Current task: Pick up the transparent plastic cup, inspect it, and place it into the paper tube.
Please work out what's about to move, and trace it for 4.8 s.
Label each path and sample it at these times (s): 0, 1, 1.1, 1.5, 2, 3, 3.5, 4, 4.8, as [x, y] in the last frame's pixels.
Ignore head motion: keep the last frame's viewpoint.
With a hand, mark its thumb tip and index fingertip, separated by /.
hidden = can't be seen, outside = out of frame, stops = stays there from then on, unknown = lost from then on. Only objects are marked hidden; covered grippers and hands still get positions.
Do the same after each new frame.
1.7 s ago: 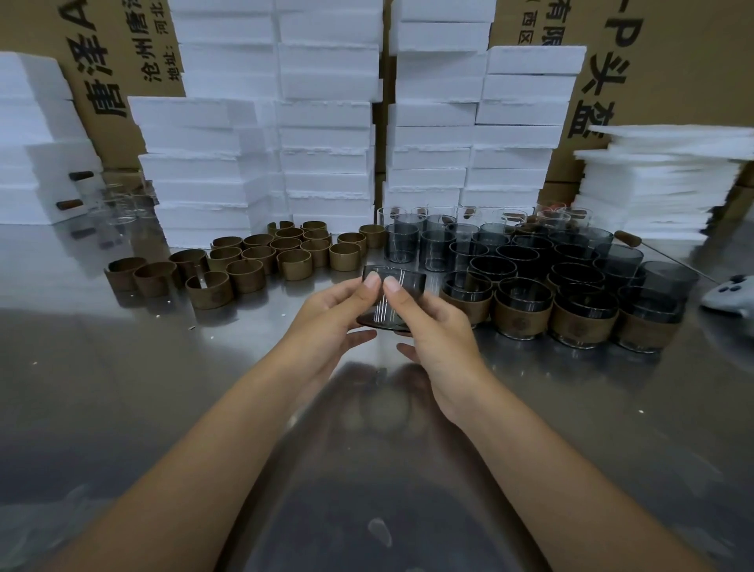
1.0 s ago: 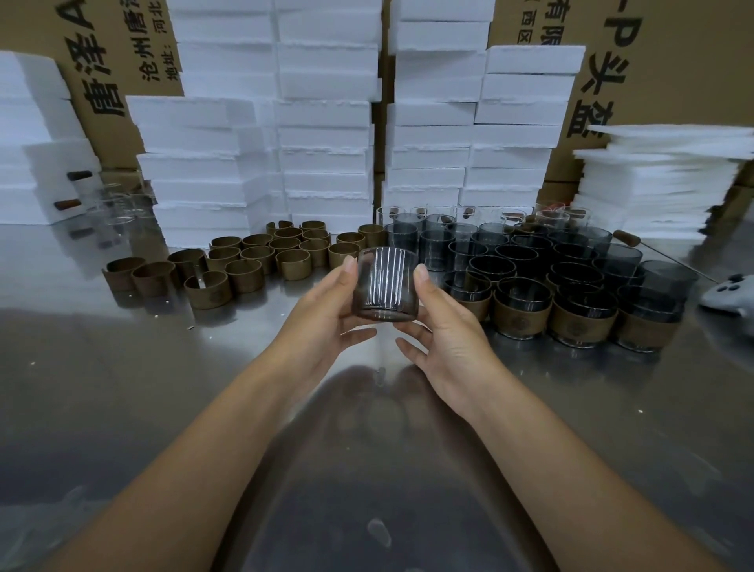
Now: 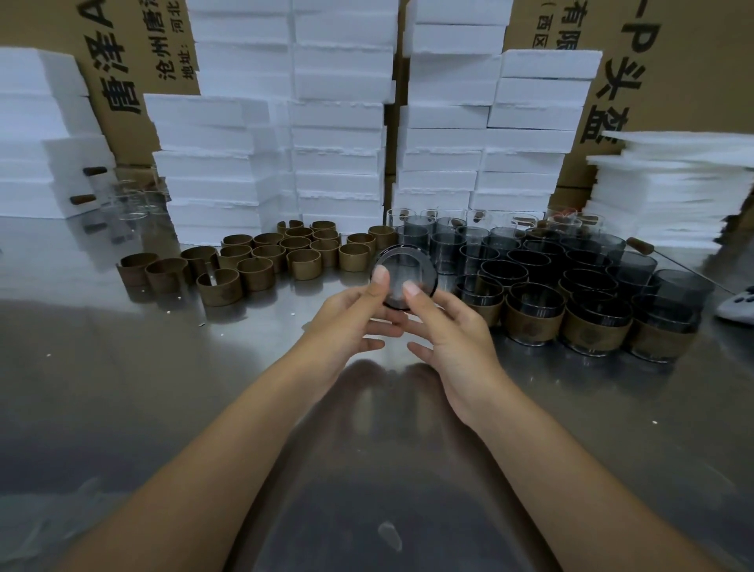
smoky transparent cup: [403, 277] [414, 282] [414, 282] [418, 288] [398, 316] [403, 316] [407, 314] [410, 304] [416, 301]
brown paper tube sleeve: [219, 288] [223, 290] [229, 288] [327, 255] [370, 267] [403, 280] [409, 282] [412, 277] [418, 282]
left hand: [394, 263]/[408, 301] [254, 300]/[234, 274] [254, 297]/[236, 278] [332, 254]/[334, 259] [377, 259]/[382, 266] [402, 283]/[407, 248] [402, 278]/[419, 269] [402, 285]/[420, 277] [387, 269]/[412, 278]
right hand: [401, 286]/[401, 288] [414, 287]/[402, 299] [414, 288]/[402, 300] [425, 282]/[415, 299] [409, 294]/[398, 310] [440, 271]/[384, 283] [424, 277]/[398, 279] [429, 280]/[414, 276] [439, 277]/[411, 277]

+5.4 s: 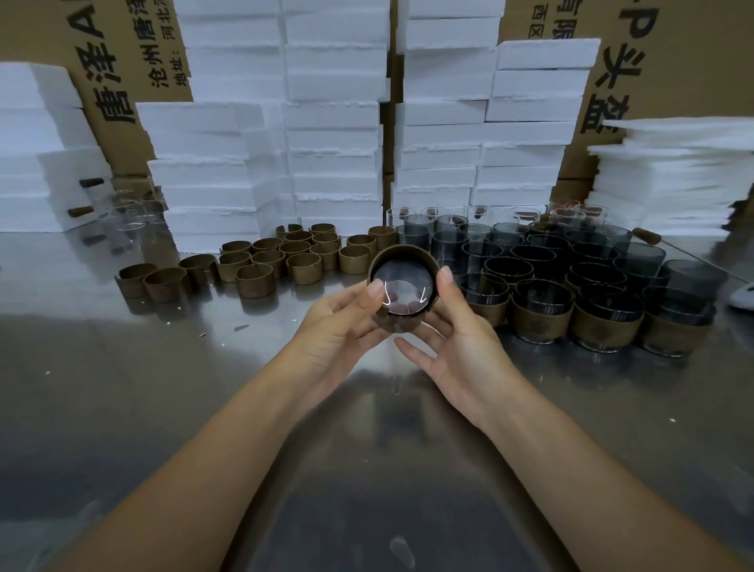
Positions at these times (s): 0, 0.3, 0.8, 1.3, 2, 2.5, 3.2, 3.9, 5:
smoky transparent cup: [404, 289] [410, 292] [409, 292] [405, 294] [396, 292] [407, 307] [432, 320] [453, 322] [435, 296]
brown paper tube sleeve: [404, 287] [410, 294] [407, 300] [393, 295] [396, 284] [407, 312] [433, 325] [453, 330] [434, 305]
left hand: [397, 287]/[404, 289] [398, 300]/[395, 290] [393, 306]/[386, 291] [401, 304]/[390, 270] [382, 289]/[405, 293] [399, 317]/[402, 298] [398, 317]/[395, 280] [389, 308]/[390, 279] [389, 310]/[394, 288]
right hand: [441, 273]/[399, 286] [442, 272]/[419, 289] [435, 274]/[410, 285] [444, 276]/[396, 293] [412, 277]/[414, 242] [407, 286]/[421, 265] [398, 310]/[452, 267] [424, 318]/[478, 272] [529, 246]/[523, 231]

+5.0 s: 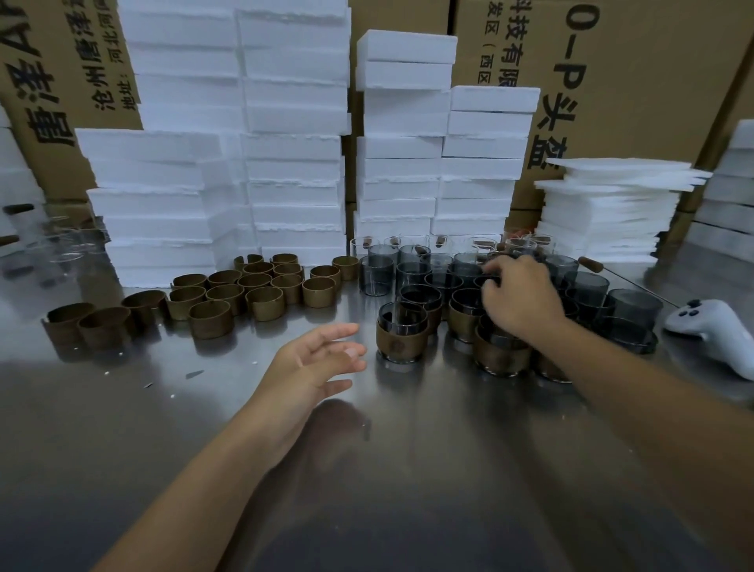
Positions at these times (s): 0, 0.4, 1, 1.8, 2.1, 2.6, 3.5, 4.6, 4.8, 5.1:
smoky transparent cup: hidden [524, 297] [474, 222] [418, 360] [422, 360] [430, 354] [417, 364] [439, 354] [430, 350] [419, 359]
left hand: [357, 352]/[361, 328] [359, 356]/[360, 328] [353, 343]/[357, 319] [399, 359]/[394, 336] [378, 334]/[397, 329] [417, 353]/[411, 304] [409, 350]/[411, 305] [399, 350]/[414, 314] [390, 338]/[406, 301] [381, 330]/[406, 301]
right hand: [490, 280]/[484, 265] [505, 298]/[495, 290] [484, 224]/[486, 224] [402, 376]/[396, 337] [389, 375]/[409, 338] [397, 363]/[420, 325] [388, 396]/[395, 340] [405, 363]/[429, 329] [399, 364]/[422, 325] [384, 383]/[402, 337]

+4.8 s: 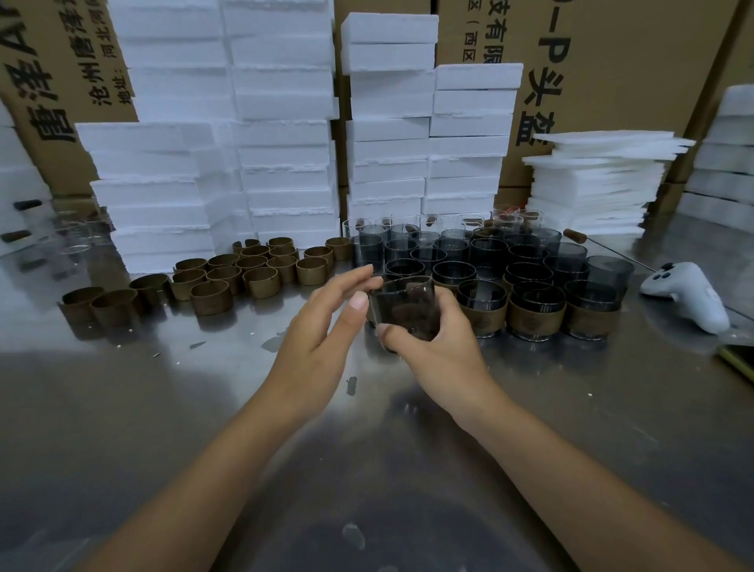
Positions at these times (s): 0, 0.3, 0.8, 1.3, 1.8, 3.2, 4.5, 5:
smoky transparent cup: [404, 310] [391, 315] [392, 318] [400, 317] [393, 318] [386, 310] [383, 309] [390, 303]
left hand: [361, 295]/[379, 265] [353, 288]/[379, 265] [368, 289]/[401, 276] [356, 286]/[375, 285] [395, 327]/[389, 291] [390, 324]/[378, 279] [388, 332]/[380, 275] [392, 322]/[381, 270]
right hand: [375, 323]/[397, 289] [361, 339]/[378, 299] [357, 342]/[378, 302] [372, 330]/[396, 298] [361, 336]/[383, 299] [411, 292]/[372, 300] [410, 298]/[390, 309] [416, 279]/[366, 286]

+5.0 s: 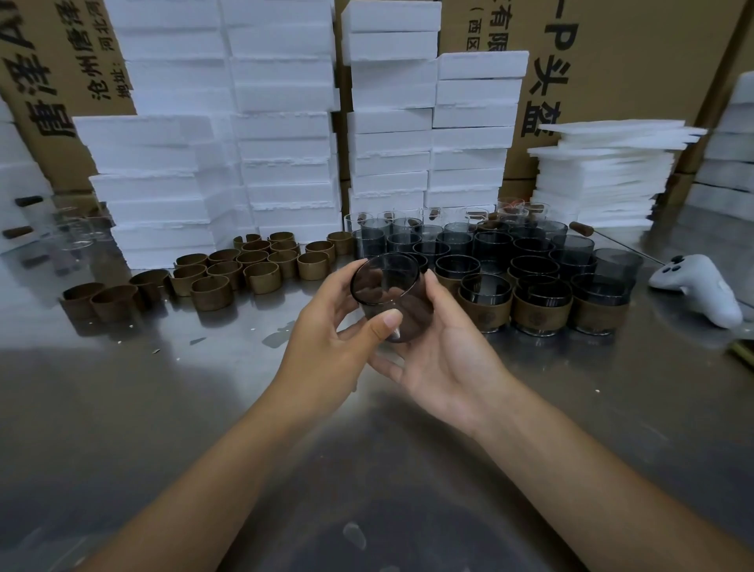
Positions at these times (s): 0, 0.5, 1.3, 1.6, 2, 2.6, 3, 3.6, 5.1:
smoky transparent cup: [391, 297] [382, 297] [383, 305] [383, 308] [379, 311] [385, 305] [384, 295] [394, 307] [390, 306]
left hand: [394, 317]/[382, 264] [388, 313]/[377, 262] [388, 320]/[377, 273] [379, 305]/[376, 278] [379, 298]/[395, 293] [366, 289]/[391, 292] [359, 272]/[399, 275] [380, 300]/[389, 289] [375, 299]/[391, 296]
right hand: [418, 273]/[367, 280] [415, 273]/[344, 327] [410, 286]/[383, 310] [405, 272]/[375, 301] [377, 292]/[370, 296] [399, 283]/[394, 289] [409, 267]/[373, 287] [391, 287]/[392, 287] [389, 287]/[377, 288]

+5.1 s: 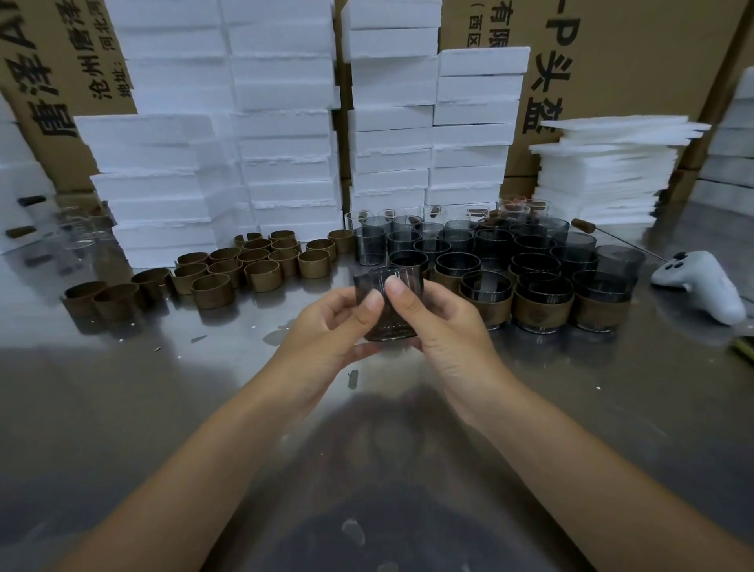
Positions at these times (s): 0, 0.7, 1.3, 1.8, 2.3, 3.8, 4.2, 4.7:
smoky transparent cup: [389, 303] [388, 296] [387, 294] [387, 288] [395, 304] [377, 287] [378, 295] [397, 287]
brown paper tube sleeve: [212, 291] [212, 291] [212, 291] [212, 291] [212, 291] [212, 291] [252, 276] [361, 281]
left hand: [374, 296]/[391, 293] [372, 288]/[390, 291] [379, 295]/[395, 289] [368, 277]/[395, 285] [400, 324]/[390, 294] [215, 298]/[207, 277] [271, 266]/[259, 277] [386, 259]/[387, 264]
right hand: [387, 283]/[377, 286] [416, 269]/[382, 272] [406, 276]/[389, 259] [418, 259]/[376, 277] [415, 263]/[376, 310] [398, 287]/[373, 313] [384, 295]/[375, 317] [402, 282]/[397, 308]

